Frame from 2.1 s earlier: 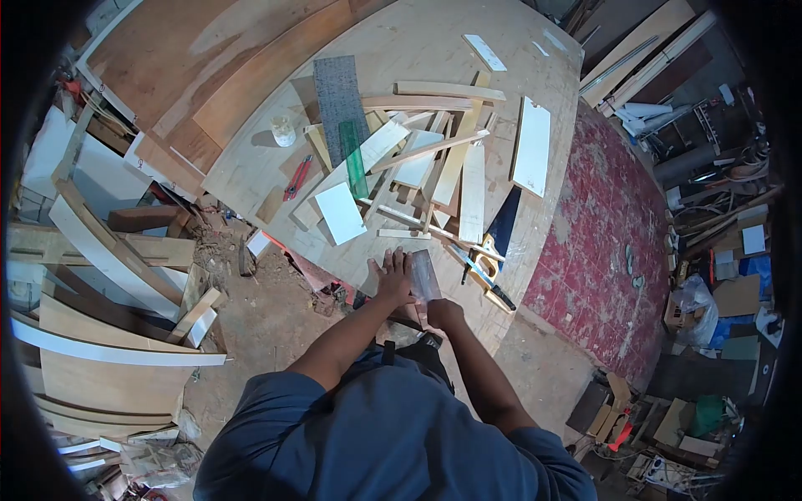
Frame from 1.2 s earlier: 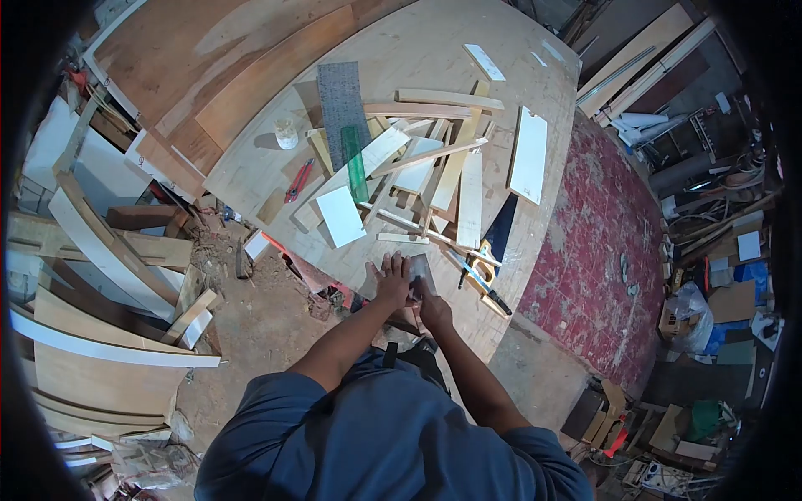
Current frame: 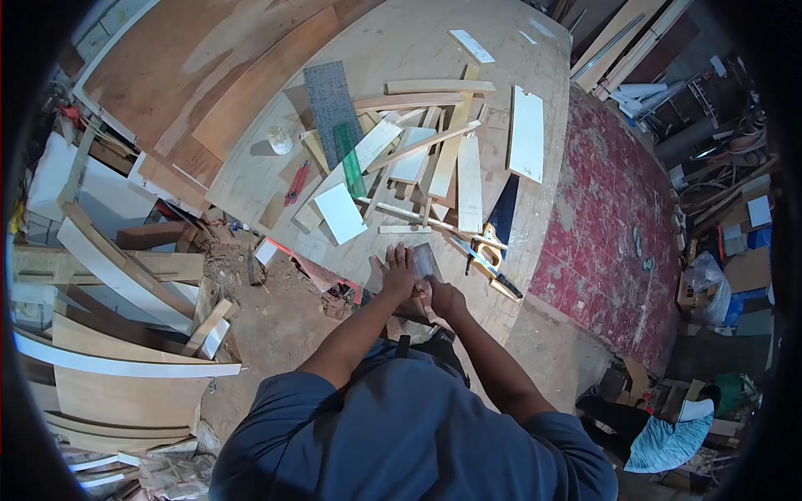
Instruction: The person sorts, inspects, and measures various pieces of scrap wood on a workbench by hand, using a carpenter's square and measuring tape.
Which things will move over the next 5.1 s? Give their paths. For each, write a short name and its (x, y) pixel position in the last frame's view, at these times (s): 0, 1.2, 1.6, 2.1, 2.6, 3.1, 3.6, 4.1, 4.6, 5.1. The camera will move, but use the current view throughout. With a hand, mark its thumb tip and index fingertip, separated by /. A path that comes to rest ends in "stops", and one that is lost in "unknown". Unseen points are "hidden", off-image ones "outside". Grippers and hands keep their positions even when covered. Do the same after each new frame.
short pale wood strip: hidden hidden (462, 230) (457, 251) (433, 247) hidden hidden hidden hidden hidden
right hand: (433, 296)/(431, 279) (436, 301)/(434, 283) (456, 250)/(457, 224) (454, 262)/(444, 232) (440, 263)/(436, 227) (428, 289)/(424, 268) (428, 290)/(424, 270) (429, 285)/(429, 272) stops

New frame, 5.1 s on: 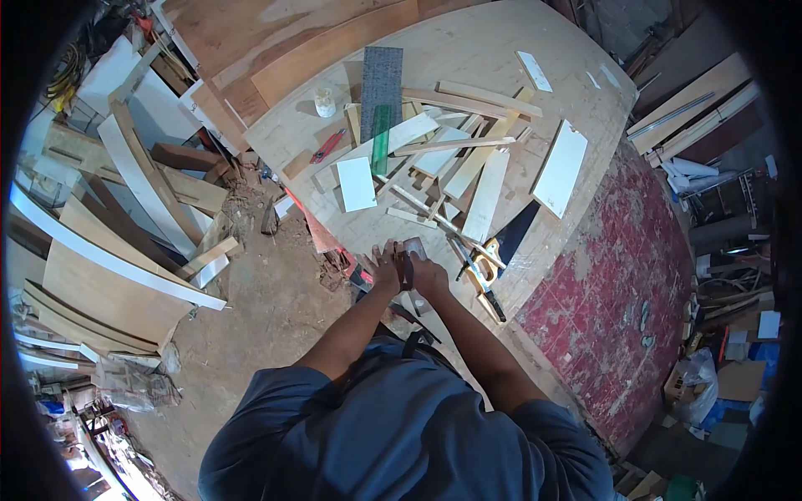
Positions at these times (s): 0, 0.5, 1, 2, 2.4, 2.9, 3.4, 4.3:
right hand: (415, 269)/(416, 261) (413, 269)/(414, 258) (416, 277)/(418, 269) (419, 287)/(420, 269) (413, 270)/(414, 256) (414, 279)/(414, 263) (421, 283)/(421, 273) (421, 290)/(421, 276)

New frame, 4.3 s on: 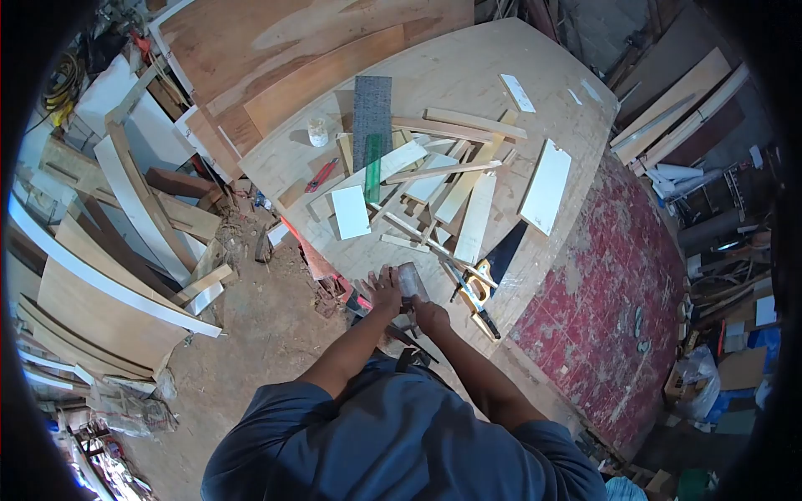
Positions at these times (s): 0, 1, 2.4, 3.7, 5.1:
reddish-brown sanding block: (412, 288) (428, 314) (409, 297) (428, 317) (409, 290)
short pale wood strip: hidden (441, 279) (420, 308) (450, 300) hidden
left hand: (401, 300)/(392, 267) (429, 263)/(437, 257) (396, 314)/(399, 288) (440, 278)/(441, 274) (402, 302)/(403, 280)
right hand: (417, 312)/(416, 299) (430, 293)/(441, 275) (425, 317)/(426, 303) (459, 300)/(447, 286) (417, 305)/(415, 288)

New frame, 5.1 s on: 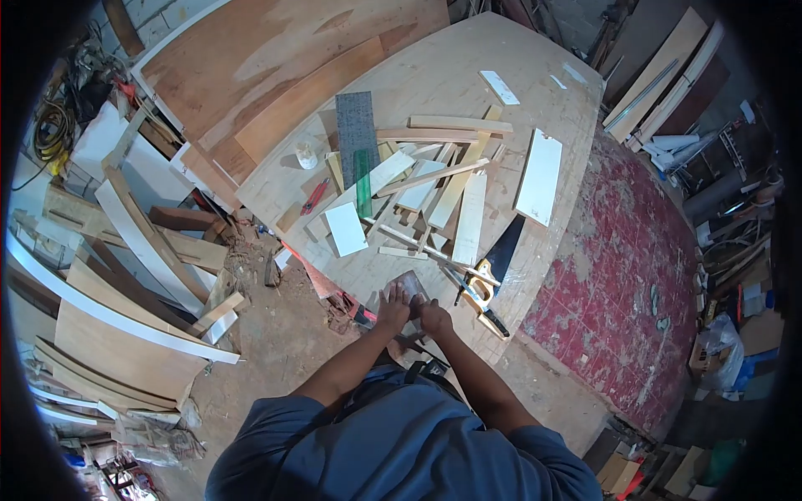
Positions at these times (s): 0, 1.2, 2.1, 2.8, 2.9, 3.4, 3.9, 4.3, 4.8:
reddish-brown sanding block: (412, 298) (415, 314) (415, 314) (415, 314) (415, 314) (415, 314) (413, 298) (417, 299) (416, 304)
short pale wood strip: hidden (427, 294) (430, 294) (426, 295) (426, 298) (415, 308) (411, 292) hidden hidden
left hand: (406, 311)/(404, 290) (417, 290)/(422, 280) (421, 283)/(423, 276) (420, 279)/(424, 273) (419, 278)/(422, 272) (415, 279)/(417, 276) (391, 303)/(401, 284) (391, 299)/(401, 280) (391, 297)/(402, 280)
right hand: (420, 313)/(417, 296) (429, 310)/(430, 290) (421, 309)/(432, 283) (423, 299)/(422, 284) (425, 297)/(418, 287) (424, 296)/(408, 291) (418, 303)/(417, 283) (425, 320)/(421, 307) (432, 318)/(432, 316)

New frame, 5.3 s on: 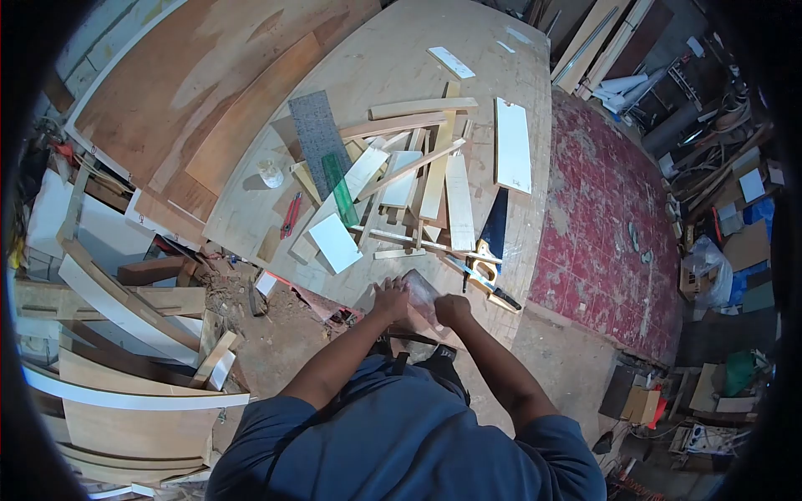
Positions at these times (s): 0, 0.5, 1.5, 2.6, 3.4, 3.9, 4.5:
reddish-brown sanding block: (425, 301) (431, 303) (515, 289) (524, 240) stops
short pale wood strip: hidden hidden (532, 326) (546, 292) (449, 304) (468, 315) (471, 315)
small white rectangular panel: (336, 243) (336, 243) (336, 243) (339, 240) (383, 299) (460, 325) (471, 322)
left hand: (403, 302)/(406, 282) (406, 301)/(412, 281) (484, 303)/(503, 275) (355, 266)/(330, 228) (399, 320)/(363, 277) (450, 329)/(435, 293) (455, 314)/(449, 305)
right hand: (440, 311)/(439, 308) (465, 330)/(463, 326) (523, 316)/(521, 318) (541, 300)/(547, 295) (455, 316)/(456, 312) (483, 322)/(484, 316) (492, 324)/(493, 315)

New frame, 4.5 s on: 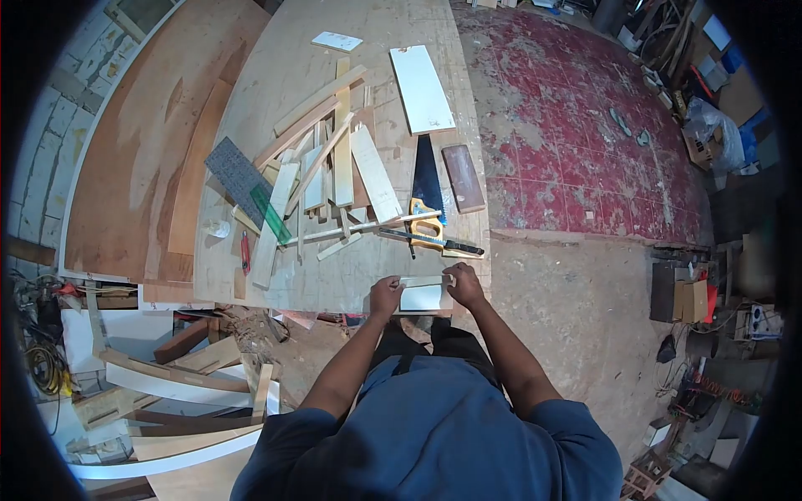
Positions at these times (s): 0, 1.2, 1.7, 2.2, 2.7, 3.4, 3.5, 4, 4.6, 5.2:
short pale wood strip: (338, 245) (338, 245) (338, 245) (341, 246) (341, 271) (385, 295) (398, 298) (427, 299) stops
left hand: (404, 285)/(398, 278) (400, 275)/(398, 276) (400, 275)/(399, 277) (339, 261)/(330, 248) (324, 286)/(327, 277) (367, 302)/(367, 290) (376, 304)/(377, 291) (399, 300)/(399, 296) stops
right hand: (449, 282)/(447, 272) (451, 269)/(451, 272) (450, 268)/(451, 272) (479, 272)/(478, 279) (455, 271)/(454, 270) (415, 289)/(416, 285) (428, 296)/(429, 292) (451, 299)/(452, 301) stops

